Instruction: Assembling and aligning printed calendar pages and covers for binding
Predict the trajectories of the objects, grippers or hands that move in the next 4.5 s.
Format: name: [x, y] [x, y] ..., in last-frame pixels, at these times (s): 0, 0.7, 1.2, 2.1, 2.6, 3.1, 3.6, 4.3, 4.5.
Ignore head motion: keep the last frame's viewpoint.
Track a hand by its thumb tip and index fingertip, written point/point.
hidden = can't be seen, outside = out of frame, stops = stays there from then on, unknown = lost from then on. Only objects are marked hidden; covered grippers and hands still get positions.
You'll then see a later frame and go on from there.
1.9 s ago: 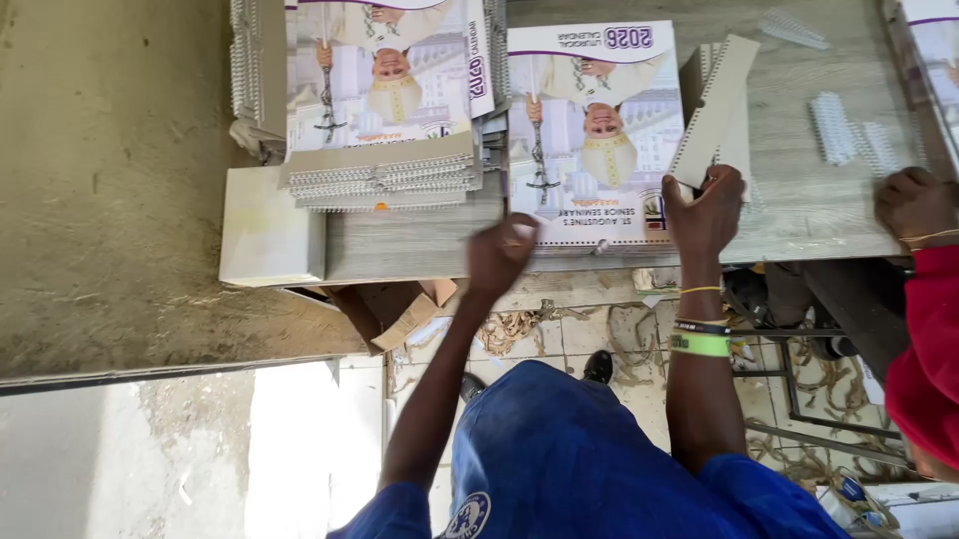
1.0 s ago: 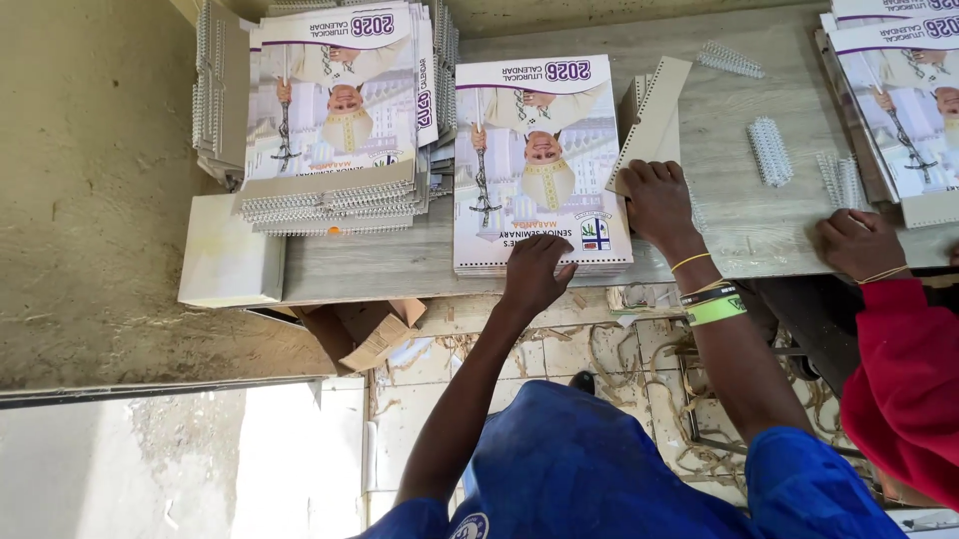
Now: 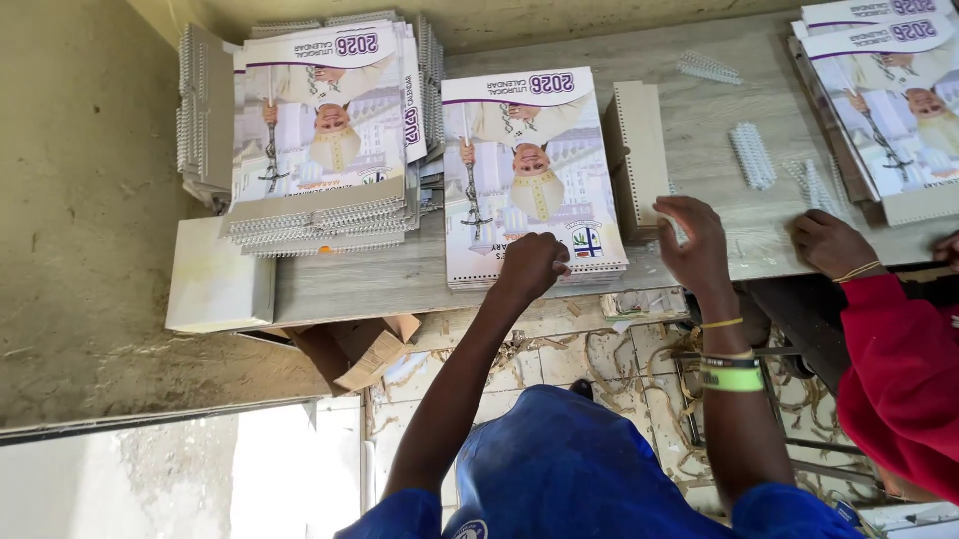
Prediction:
2026 liturgical calendar: [530, 172] [527, 154] [526, 196] [526, 197] [523, 215] [535, 214] stops
punched grey cardboard strip: [644, 153] [644, 153] [644, 153] [635, 149] [545, 244] [549, 298] [541, 309] [546, 313] [550, 309]
left hand: [562, 270]/[563, 262] [536, 246]/[542, 243] [554, 300]/[555, 294] [558, 299]/[555, 295] [576, 334]/[566, 316] [445, 312]/[462, 313] [455, 318]/[463, 317] [457, 321]/[465, 321] [463, 322]/[469, 322]
right hand: [659, 222]/[651, 207] [651, 226]/[648, 214] [648, 224]/[644, 210] [662, 213]/[644, 213] [662, 252]/[638, 249] [638, 299]/[635, 293] [625, 303]/[624, 298] [684, 253]/[677, 253] [691, 202]/[699, 195]

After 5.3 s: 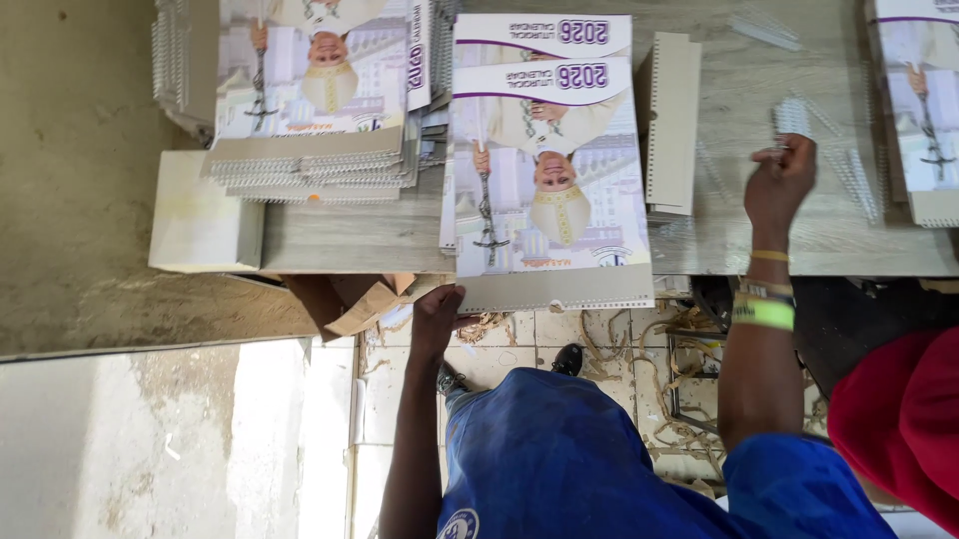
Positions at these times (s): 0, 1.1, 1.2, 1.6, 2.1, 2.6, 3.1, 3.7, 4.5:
white wire binding coil: [767, 156] [534, 294] [503, 312] [506, 302] [500, 297] [496, 298] stops
white wire binding coil: hidden hidden hidden hidden hidden hidden hidden [745, 186] [602, 302]
left hand: [461, 289]/[469, 292] [480, 303]/[475, 274] [483, 301]/[477, 275] [490, 301]/[485, 290] [483, 291]/[481, 287] [519, 303]/[524, 308] [510, 302]/[515, 309] [511, 298]/[516, 310] [553, 286]/[556, 300]
right hand: [777, 167]/[780, 142] [493, 323]/[476, 311] [490, 328]/[482, 332] [512, 299]/[502, 313] [538, 285]/[535, 307] [522, 321]/[527, 351] [713, 152]/[711, 152] [755, 178]/[748, 170] [575, 301]/[575, 297]

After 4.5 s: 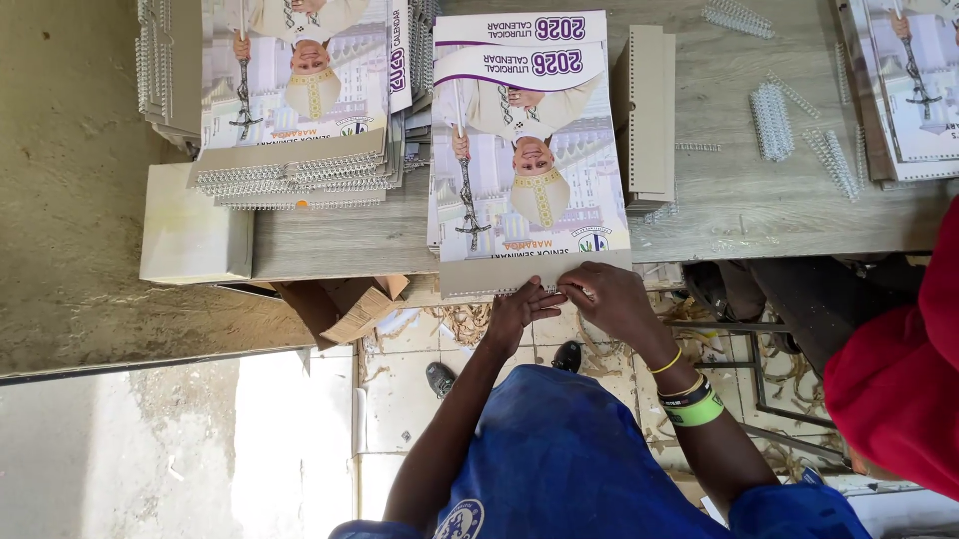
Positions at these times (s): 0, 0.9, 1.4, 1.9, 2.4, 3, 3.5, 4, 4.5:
2026 liturgical calendar: [530, 165] [533, 166] [535, 165] [534, 173] [340, 6] [290, 71] stops
punched grey cardboard strip: [535, 274] [534, 270] [532, 267] [530, 274] [350, 162] [276, 157] stops
2026 liturgical calendar: [520, 28] [520, 28] [520, 28] [520, 28] [520, 28] [520, 28] [529, 127] [517, 115] [528, 167]
left hand: [540, 277]/[544, 291] [556, 289]/[552, 289] [560, 290]/[552, 282] [469, 282]/[470, 278] [220, 199]/[262, 201] [397, 199]/[389, 191] [552, 237]/[549, 232] [517, 209]/[530, 203] [533, 289]/[543, 276]
right hand: [560, 290]/[561, 286] [606, 275]/[601, 281] [617, 267]/[609, 287] [595, 277]/[585, 301] [426, 172]/[441, 205] [382, 245]/[385, 265] [570, 312]/[557, 312] [665, 216]/[661, 214] [646, 186]/[643, 176]

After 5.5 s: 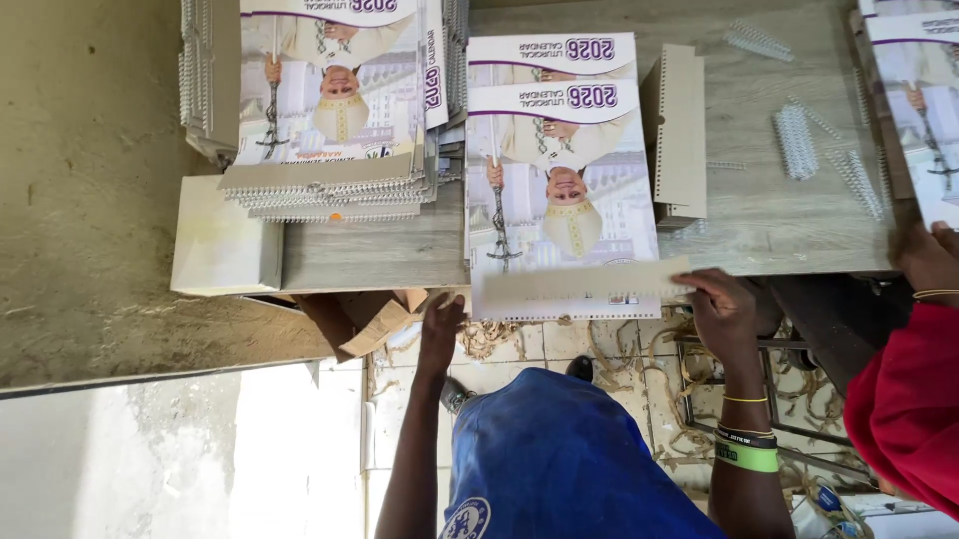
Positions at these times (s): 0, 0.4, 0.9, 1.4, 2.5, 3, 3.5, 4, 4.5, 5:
punched grey cardboard strip: [587, 281] [587, 307] [574, 302] [567, 304] [579, 298] stops
white wire binding coil: [725, 162] [725, 162] [725, 162] [725, 162] [601, 273] [525, 317] stops
left hand: [461, 294]/[448, 296] [481, 305]/[492, 304] [475, 305]/[487, 308] [471, 302]/[487, 307] [489, 298]/[502, 304] [488, 292]/[503, 296] [487, 290]/[504, 295] [508, 305]/[506, 297] [518, 311]/[516, 310] [517, 301]/[515, 310]
right hand: [691, 282]/[674, 272] [688, 287]/[688, 277] [669, 302]/[666, 294] [658, 303]/[657, 295] [606, 275]/[599, 277] [525, 323]/[516, 322] [527, 319]/[511, 320] [538, 307]/[534, 325] [533, 308]/[546, 342] [563, 299]/[552, 315]

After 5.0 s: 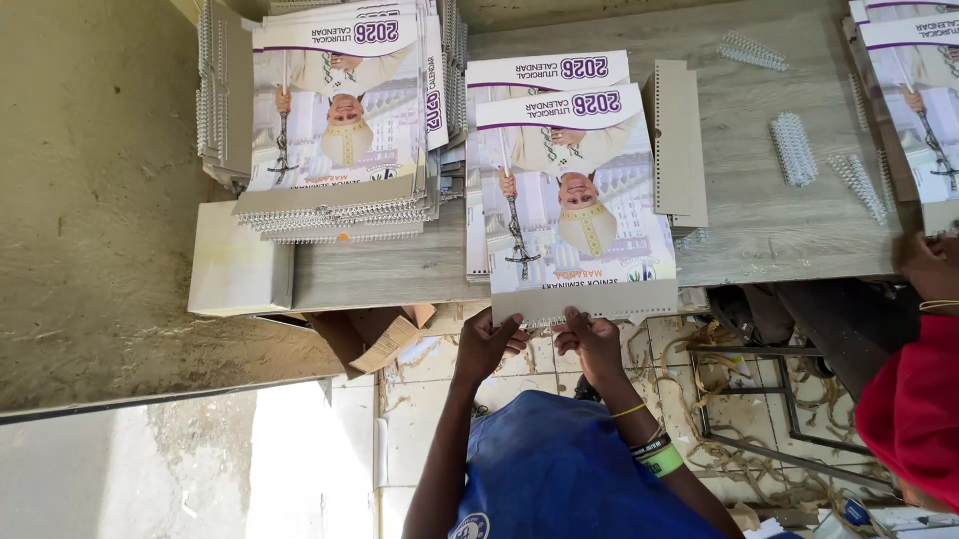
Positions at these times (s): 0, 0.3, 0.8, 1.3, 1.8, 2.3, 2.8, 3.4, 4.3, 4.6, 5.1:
2026 liturgical calendar: [572, 202] [573, 196] [556, 197] [552, 198] [550, 200] [552, 200] [550, 203] [551, 203] [350, 83] [308, 109] [327, 117]
punched grey cardboard strip: [584, 304] [589, 295] [561, 300] [554, 299] [549, 304] [552, 304] [550, 303] [551, 304] [374, 218] [311, 188] [319, 194]
white wire binding coil: [535, 328] [538, 318] [507, 318] [501, 315] [492, 319] [496, 319] [496, 317] [498, 318] [302, 250] hidden hidden
white wire binding coil: hidden hidden hidden [710, 214] [627, 296] [602, 318] [603, 319] [604, 321] [448, 230] hidden hidden
left hand: [522, 315]/[520, 324] [523, 315]/[524, 317] [534, 314]/[547, 324] [524, 312]/[535, 322] [544, 311]/[550, 327] [562, 310]/[564, 328] [568, 318]/[566, 324] [574, 315]/[561, 332] [319, 234]/[323, 262] [271, 195]/[274, 219] [560, 284]/[560, 247]
right hand: [568, 312]/[558, 328] [574, 296]/[570, 330] [720, 196]/[730, 185] [716, 198]/[721, 198] [645, 300]/[629, 287] [584, 324]/[574, 320] [599, 309]/[595, 324] [645, 295]/[625, 326] [459, 215]/[461, 237] [371, 175]/[368, 199] [457, 315]/[455, 323]

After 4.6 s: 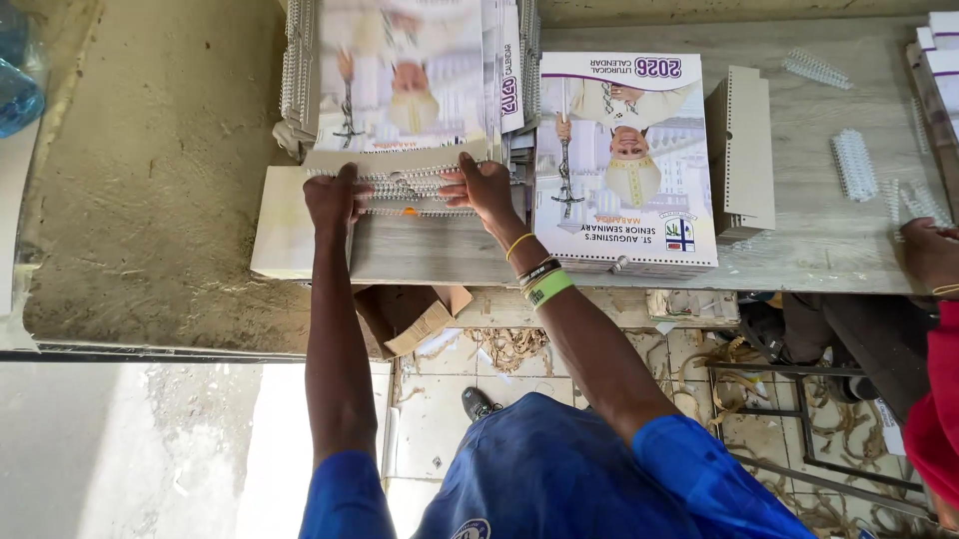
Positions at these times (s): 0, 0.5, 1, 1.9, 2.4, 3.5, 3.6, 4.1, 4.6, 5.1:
2026 liturgical calendar: [623, 154] [623, 154] [628, 157] [637, 153] [633, 208] [715, 124] [701, 124] [668, 194] [631, 179] [632, 181]
left hand: [354, 164]/[355, 188] [630, 276]/[635, 239] [638, 267]/[630, 254] [626, 240]/[638, 226] [631, 319]/[641, 308] [602, 166]/[593, 163] [586, 178]/[583, 187] [565, 263]/[557, 277] [544, 271]/[550, 278] [548, 278]/[555, 285]
right hand: [459, 152]/[452, 175] [522, 299]/[517, 307] [619, 316]/[608, 323] [663, 255]/[652, 232] [693, 206]/[685, 192] [789, 178]/[782, 166] [759, 187]/[745, 189] [735, 240]/[727, 244] [745, 195]/[744, 189] [742, 209]/[740, 194]

